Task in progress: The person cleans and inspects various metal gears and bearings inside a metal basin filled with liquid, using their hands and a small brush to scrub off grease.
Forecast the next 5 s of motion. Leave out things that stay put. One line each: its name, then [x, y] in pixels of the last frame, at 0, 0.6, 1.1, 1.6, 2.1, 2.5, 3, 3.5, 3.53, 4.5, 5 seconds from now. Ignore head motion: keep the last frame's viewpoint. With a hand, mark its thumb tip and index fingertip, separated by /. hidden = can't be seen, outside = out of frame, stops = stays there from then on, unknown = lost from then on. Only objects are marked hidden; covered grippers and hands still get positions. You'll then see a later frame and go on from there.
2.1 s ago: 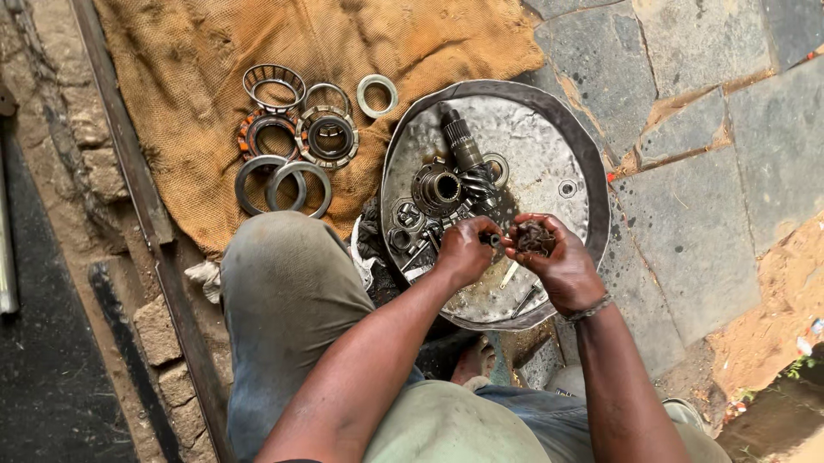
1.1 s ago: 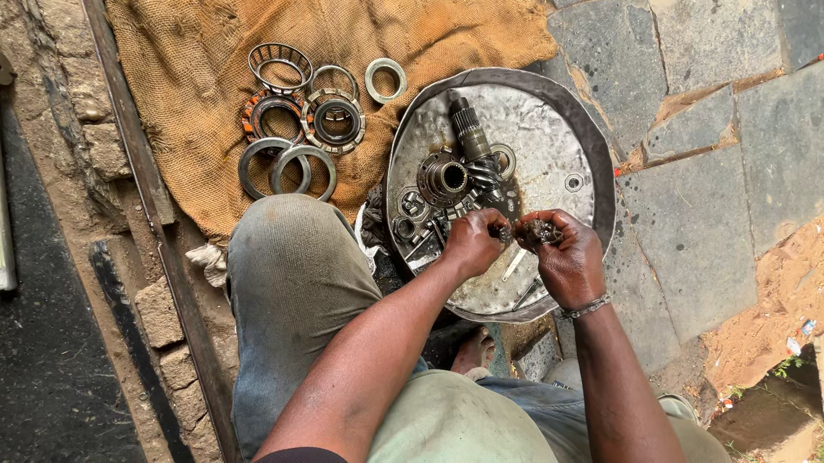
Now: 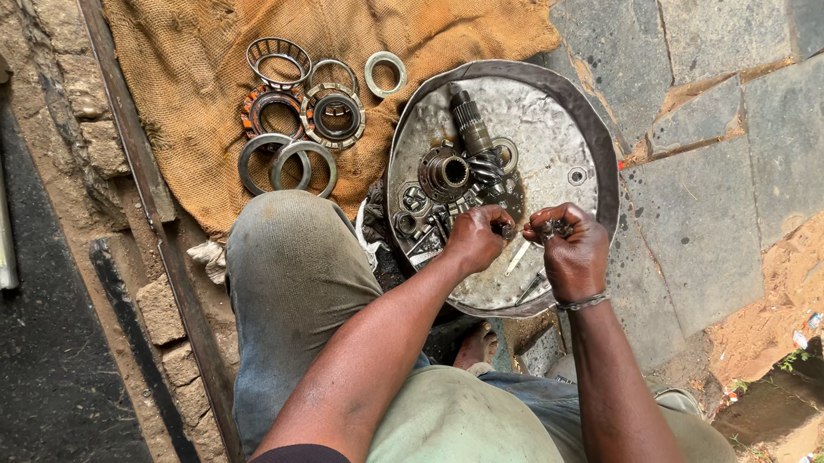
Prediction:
dark oily rag wad: [552, 229] [536, 231] [532, 242] [529, 250] [526, 257] [523, 273] [529, 280] [539, 277] [539, 277] [523, 278] [506, 262]
small dark metal lever shaft: [505, 230] [507, 231] [508, 232] [507, 230] [505, 238] [515, 229] [519, 233] [530, 231] [530, 231] [529, 234] [510, 225]
left hand: [491, 242]/[511, 230] [498, 243]/[518, 231] [503, 245]/[518, 232] [507, 248]/[512, 228] [508, 217]/[498, 214] [494, 225]/[495, 227] [501, 240]/[513, 228] [521, 247]/[516, 235] [523, 245]/[517, 234] [520, 236]/[519, 255] [487, 211]/[478, 225]
right hand: [542, 231]/[535, 221] [564, 187]/[548, 226] [560, 178]/[547, 220] [575, 180]/[561, 215] [512, 251]/[514, 236] [524, 246]/[521, 240] [530, 248]/[525, 240] [546, 242]/[535, 247] [545, 243]/[534, 247] [525, 251]/[528, 240] [514, 234]/[523, 230]

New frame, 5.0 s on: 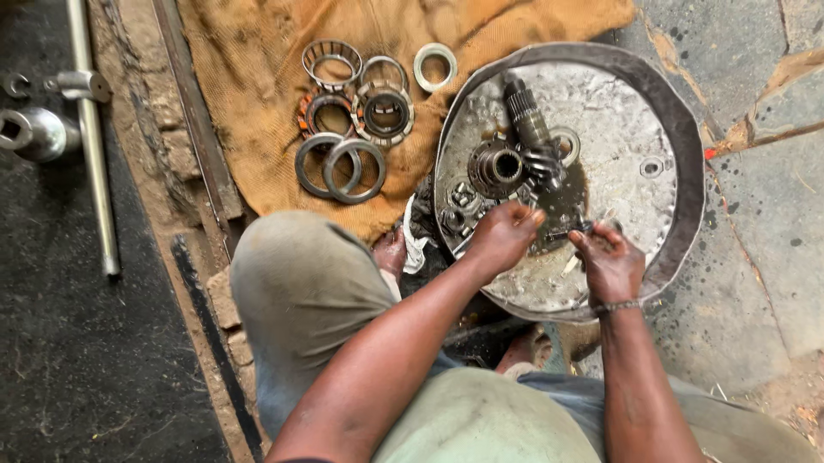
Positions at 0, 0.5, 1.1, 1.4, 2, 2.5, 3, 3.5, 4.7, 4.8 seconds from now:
dark oily rag wad: [573, 266] [570, 240] [542, 219] hidden hidden hidden hidden hidden [552, 217] [535, 236]
small dark metal lever shaft: [570, 229] [551, 216] [515, 206] [441, 189] [258, 125] stops
tapered metal bracket: [480, 245] [480, 245] [480, 245] [480, 245] [480, 245] [480, 245] [480, 245] [477, 274] [497, 230] [502, 229]
left hand: [541, 217]/[533, 230] [511, 237]/[500, 223] [480, 244]/[472, 229] [483, 275]/[475, 259] [492, 274]/[479, 259] [477, 277]/[472, 261] [471, 280]/[463, 266] [469, 282]/[461, 270] [468, 233]/[470, 237] [471, 232]/[475, 236]
right hand: [577, 238]/[589, 232] [549, 227]/[558, 219] [519, 212]/[525, 206] [447, 195]/[459, 188] [487, 186]/[490, 187] [508, 271]/[513, 267] [483, 281]/[481, 262] [461, 312]/[470, 284] [521, 265]/[515, 235] [510, 282]/[497, 257]

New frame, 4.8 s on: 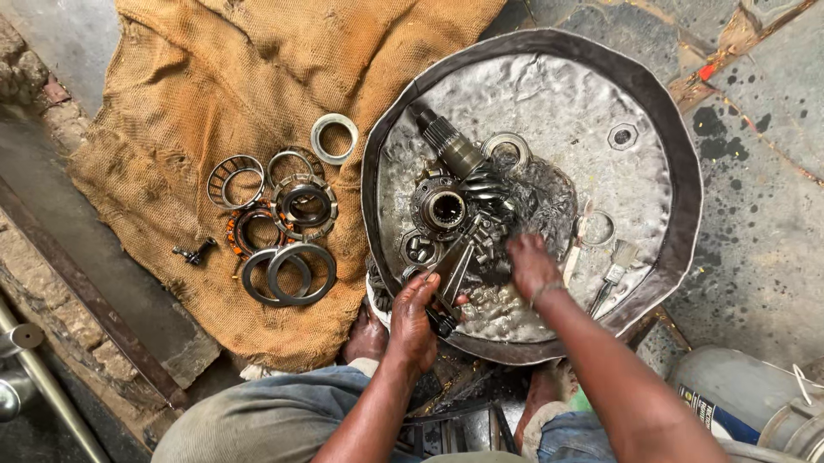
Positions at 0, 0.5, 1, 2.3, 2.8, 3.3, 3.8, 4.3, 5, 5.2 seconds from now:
dark oily rag wad: [514, 243] [518, 274] [525, 341] [510, 301] [506, 315] stops
tapered metal bracket: [449, 282] [455, 291] [463, 299] [469, 301] [463, 277] [456, 290] [459, 274] [453, 278] [476, 323] [477, 331]
white toothbrush: [575, 246] [575, 246] [575, 246] [575, 246] [575, 246] [582, 245] [561, 233] [519, 281] outside outside
left hand: [433, 275]/[447, 269] [424, 264]/[453, 266] [446, 248]/[474, 246] [451, 251]/[466, 253] [425, 251]/[451, 252] [425, 252]/[450, 253] [426, 251]/[447, 256] [433, 246]/[457, 236] [446, 278]/[455, 238] [449, 280]/[463, 243]
right hand: [530, 268]/[508, 243] [529, 284]/[520, 258] [532, 282]/[522, 252] [520, 286]/[527, 273] [594, 281]/[621, 266] [577, 266]/[590, 256] [558, 252]/[571, 252] [532, 283]/[530, 268] [541, 376]/[516, 322] [534, 396]/[511, 343]

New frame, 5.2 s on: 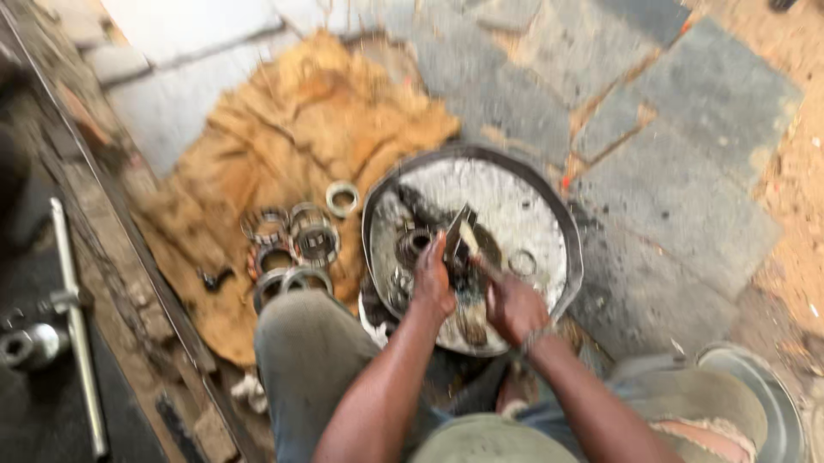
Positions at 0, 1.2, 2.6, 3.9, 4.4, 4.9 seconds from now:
tapered metal bracket: [457, 237] [447, 256] [450, 253] [454, 252] [450, 250] [444, 251]
white toothbrush: [476, 252] [466, 278] [466, 270] [477, 262] [469, 265] [466, 277]
right hand: [491, 289]/[475, 257] [478, 308]/[469, 289] [487, 299]/[474, 284] [484, 296]/[472, 277] [480, 303]/[467, 281] [494, 302]/[466, 280]

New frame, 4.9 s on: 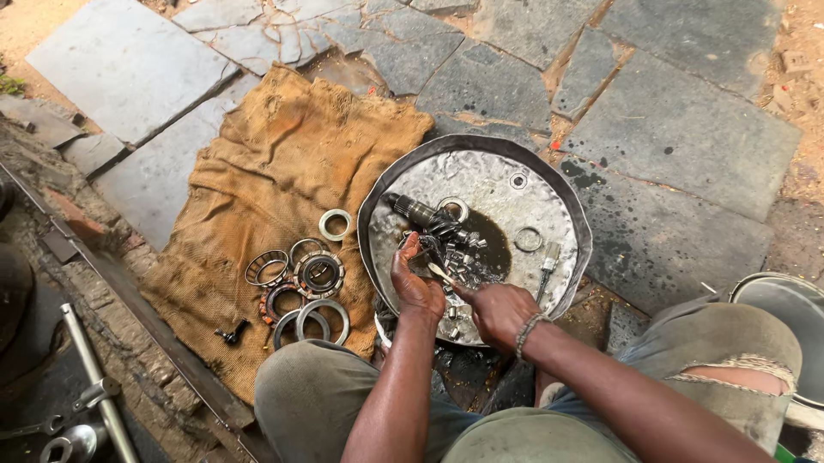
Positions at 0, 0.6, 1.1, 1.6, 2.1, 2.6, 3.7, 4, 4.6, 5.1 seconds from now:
tapered metal bracket: [424, 258] [428, 259] [441, 257] [442, 253] [443, 259] [433, 261] [439, 260] [436, 262] [439, 266] [435, 270]
white toothbrush: [448, 280] [458, 282] [456, 249] [455, 239] [456, 242] [450, 266] [454, 271] [454, 267] [447, 255] [452, 277]
left hand: [410, 250]/[413, 229] [409, 246]/[415, 229] [427, 253]/[431, 231] [434, 255]/[432, 228] [435, 258]/[440, 231] [422, 253]/[421, 233] [426, 255]/[419, 241] [432, 255]/[428, 247] [434, 259]/[419, 236] [431, 261]/[419, 233]
right hand: [485, 298]/[454, 281] [493, 291]/[465, 280] [476, 275]/[464, 256] [476, 267]/[465, 253] [474, 269]/[461, 255] [473, 296]/[456, 276] [481, 296]/[465, 280] [478, 292]/[460, 275] [478, 284]/[458, 267] [480, 307]/[458, 284]

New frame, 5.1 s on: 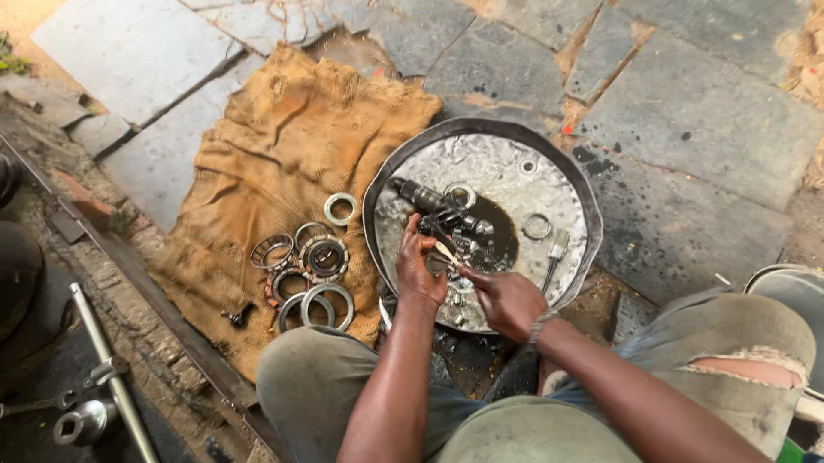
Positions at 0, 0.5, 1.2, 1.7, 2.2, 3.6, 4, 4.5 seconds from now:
white toothbrush: [453, 261] [455, 261] [453, 255] [447, 265] [449, 258] [449, 243] [447, 250] [441, 262]
left hand: [431, 244]/[419, 216] [430, 246]/[421, 218] [427, 242]/[423, 218] [428, 243]/[419, 212] [426, 243]/[417, 213] [420, 232]/[416, 203] [419, 236]/[414, 206] [410, 238]/[416, 207]
right hand: [480, 290]/[459, 268] [492, 288]/[461, 269] [493, 287]/[464, 270] [482, 294]/[458, 273] [475, 289]/[452, 265] [483, 273]/[459, 256] [474, 275]/[460, 267] [464, 283]/[448, 268]

